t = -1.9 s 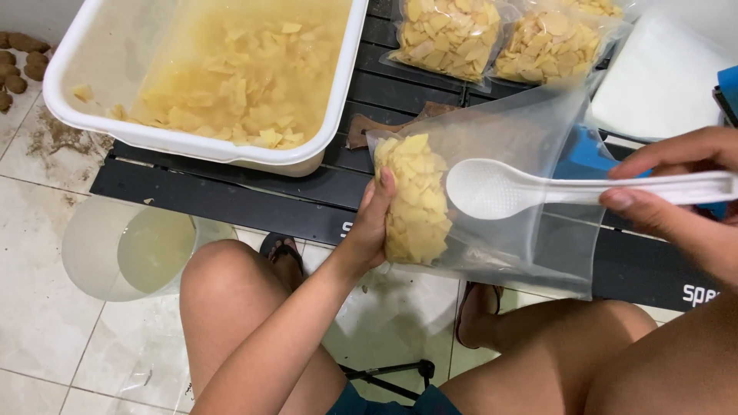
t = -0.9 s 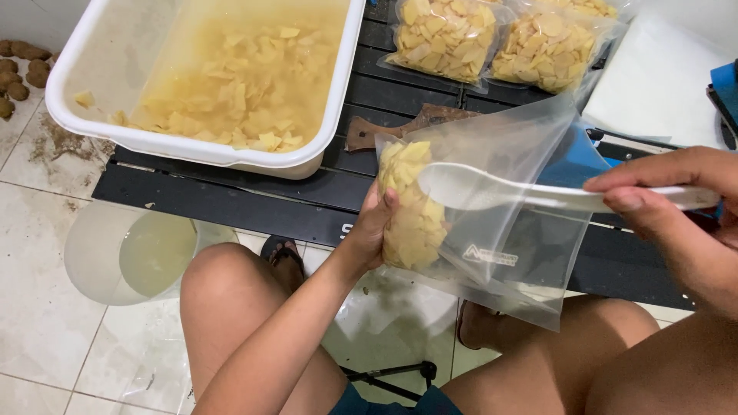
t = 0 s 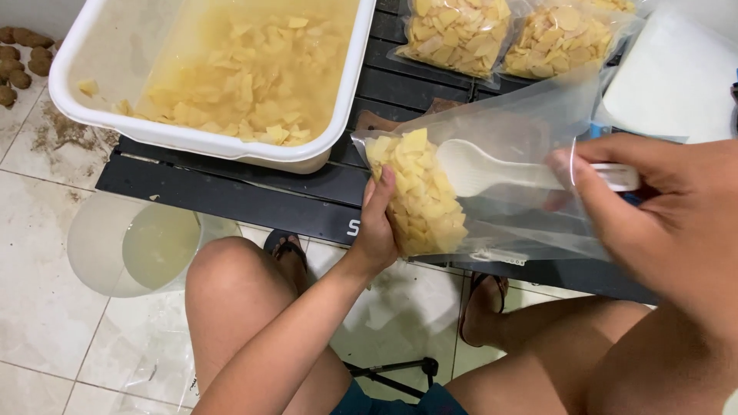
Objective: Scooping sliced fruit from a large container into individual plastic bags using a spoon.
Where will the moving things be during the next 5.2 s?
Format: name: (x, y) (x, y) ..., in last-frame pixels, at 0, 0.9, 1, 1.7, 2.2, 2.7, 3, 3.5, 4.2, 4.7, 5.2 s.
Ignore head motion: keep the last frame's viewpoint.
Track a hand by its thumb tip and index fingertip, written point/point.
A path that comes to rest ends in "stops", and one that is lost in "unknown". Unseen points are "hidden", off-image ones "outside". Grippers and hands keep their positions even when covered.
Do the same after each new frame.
white plastic rice spoon: (519, 174) (562, 173) (551, 178) (537, 200) (495, 199) (532, 206) (501, 212) (510, 208) (501, 215) (488, 215) (541, 182)
clear plastic bag partly filled with fruit slices: (475, 184) (489, 187) (489, 189) (485, 185) (475, 183) (479, 184) (477, 186) (478, 186) (479, 187) (473, 181) (482, 169)
left hand: (389, 170)/(429, 161) (381, 164)/(429, 160) (386, 168)/(425, 164) (383, 166)/(427, 159) (372, 163)/(422, 152) (386, 204)/(426, 160) (390, 200)/(425, 160) (388, 198)/(425, 160) (389, 196)/(425, 161) stops
right hand: (569, 160)/(565, 170) (628, 164)/(623, 158) (619, 165)/(613, 159) (631, 167)/(608, 170) (556, 175)/(548, 182) (627, 172)/(596, 184) (577, 188)/(558, 189) (583, 172)/(568, 182) (564, 190)/(555, 192) (535, 190)/(538, 189) (638, 137)/(617, 132)

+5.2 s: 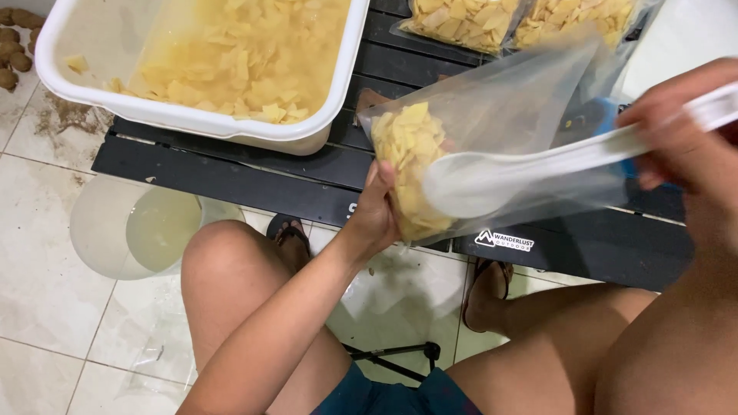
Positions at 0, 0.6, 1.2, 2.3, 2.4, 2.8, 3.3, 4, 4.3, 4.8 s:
white plastic rice spoon: (551, 164) (568, 139) (556, 154) (547, 159) (537, 162) (564, 164) (531, 165) (554, 158) (530, 155) (544, 164)
clear plastic bag partly filled with fruit slices: (489, 150) (501, 155) (507, 161) (502, 161) (500, 162) (502, 161) (500, 162) (500, 162) (500, 162) (481, 160)
left hand: (388, 173)/(430, 132) (424, 184)/(432, 143) (426, 185)/(433, 145) (397, 166)/(434, 142) (397, 165)/(437, 140) (393, 152)/(440, 138) (393, 152)/(438, 141) (406, 184)/(420, 144) (399, 171)/(419, 139) (372, 152)/(428, 137)
right hand: (660, 113)/(636, 109) (704, 71)/(649, 92) (687, 66)/(641, 88) (670, 83)/(629, 97) (644, 92)/(614, 102) (697, 81)/(661, 115) (638, 99)/(608, 99) (672, 91)/(637, 102) (634, 96)/(605, 99) (670, 97)/(638, 116)

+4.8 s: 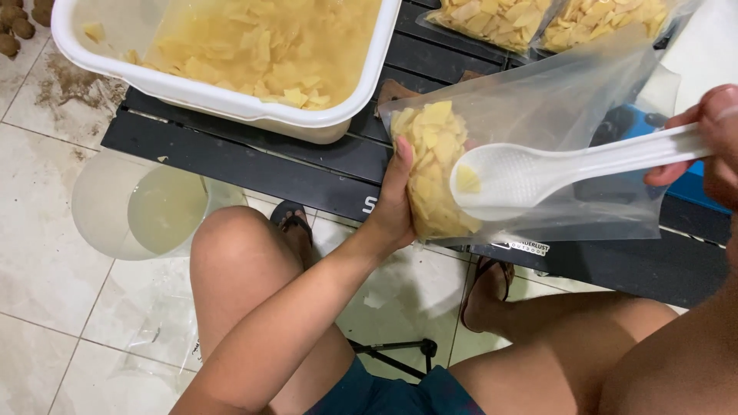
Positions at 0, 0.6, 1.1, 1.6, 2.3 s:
white plastic rice spoon: (573, 165) (552, 164) (532, 172) (551, 171) (569, 156)
right hand: (719, 100)/(679, 119) (678, 109)/(645, 105) (620, 124)/(613, 125) (677, 106)/(645, 104) (713, 97)/(680, 108)

